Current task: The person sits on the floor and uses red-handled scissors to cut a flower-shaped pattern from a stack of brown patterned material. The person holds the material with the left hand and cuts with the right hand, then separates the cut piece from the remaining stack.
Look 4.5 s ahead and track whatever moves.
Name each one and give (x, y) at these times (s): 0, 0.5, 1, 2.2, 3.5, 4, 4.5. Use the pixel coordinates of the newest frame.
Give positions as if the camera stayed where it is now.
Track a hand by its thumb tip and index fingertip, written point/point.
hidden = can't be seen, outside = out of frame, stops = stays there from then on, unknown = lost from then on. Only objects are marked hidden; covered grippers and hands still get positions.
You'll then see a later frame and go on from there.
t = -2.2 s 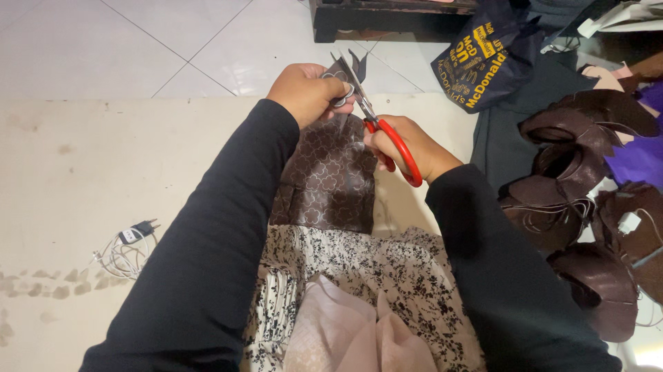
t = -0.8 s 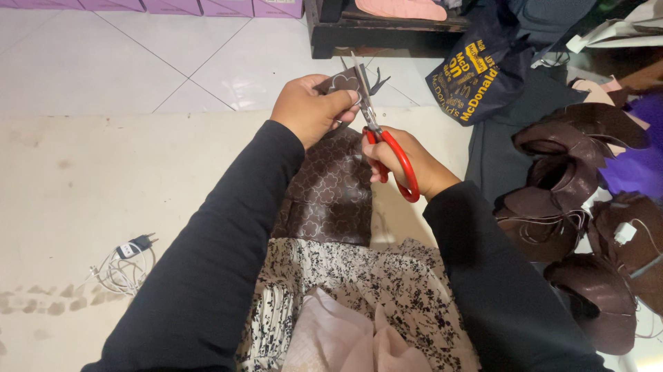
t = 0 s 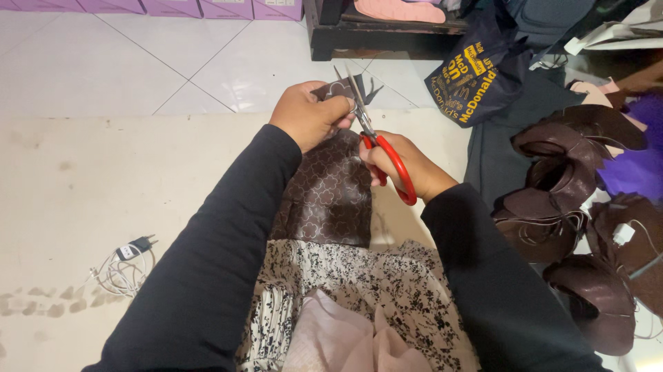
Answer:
small brown flower-patterned piece: (343, 95) (346, 97) (342, 94) (342, 104) (353, 106) stops

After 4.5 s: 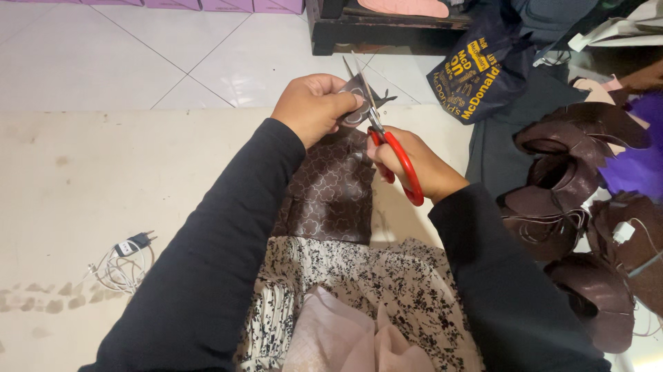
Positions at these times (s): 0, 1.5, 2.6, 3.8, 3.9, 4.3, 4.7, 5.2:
red-handled scissors: (380, 131) (378, 142) (384, 138) (378, 187) stops
small brown flower-patterned piece: (355, 101) (349, 111) (349, 106) (346, 147) (343, 150) (347, 150) stops
left hand: (356, 98)/(357, 102) (349, 108)/(350, 112) (356, 100)/(351, 100) (354, 142)/(349, 139) (351, 144)/(342, 137) (355, 145)/(355, 143) (358, 145)/(360, 145) (359, 146)/(360, 141)
right hand: (374, 150)/(374, 157) (370, 159)/(375, 168) (374, 156)/(377, 164) (364, 203)/(370, 217) (362, 205)/(369, 218) (366, 208)/(372, 213) (364, 204)/(368, 210) (366, 203)/(368, 208)

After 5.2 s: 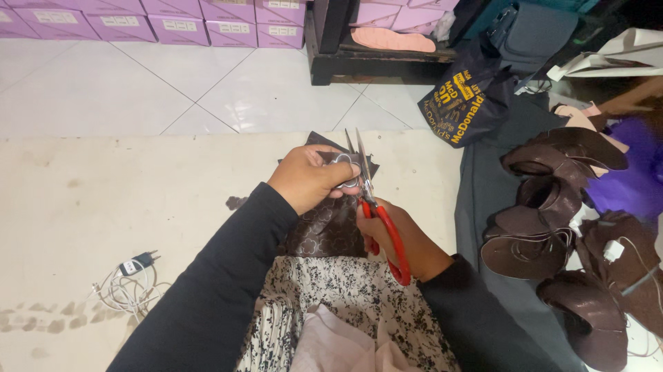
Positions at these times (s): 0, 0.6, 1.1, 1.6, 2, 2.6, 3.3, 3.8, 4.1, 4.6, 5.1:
small brown flower-patterned piece: (345, 170) (342, 168) (343, 164) (345, 154) (346, 154) (348, 152) (346, 156) (345, 159) (350, 159) (350, 160) (356, 162)
right hand: (361, 221)/(363, 226) (363, 223)/(362, 225) (367, 222)/(371, 228) (366, 216)/(370, 224) (365, 214)/(367, 221) (367, 213)/(370, 220) (370, 216)/(377, 223) (370, 219)/(379, 223) (367, 215)/(371, 220) (372, 221)/(372, 220) (374, 220)/(375, 218)

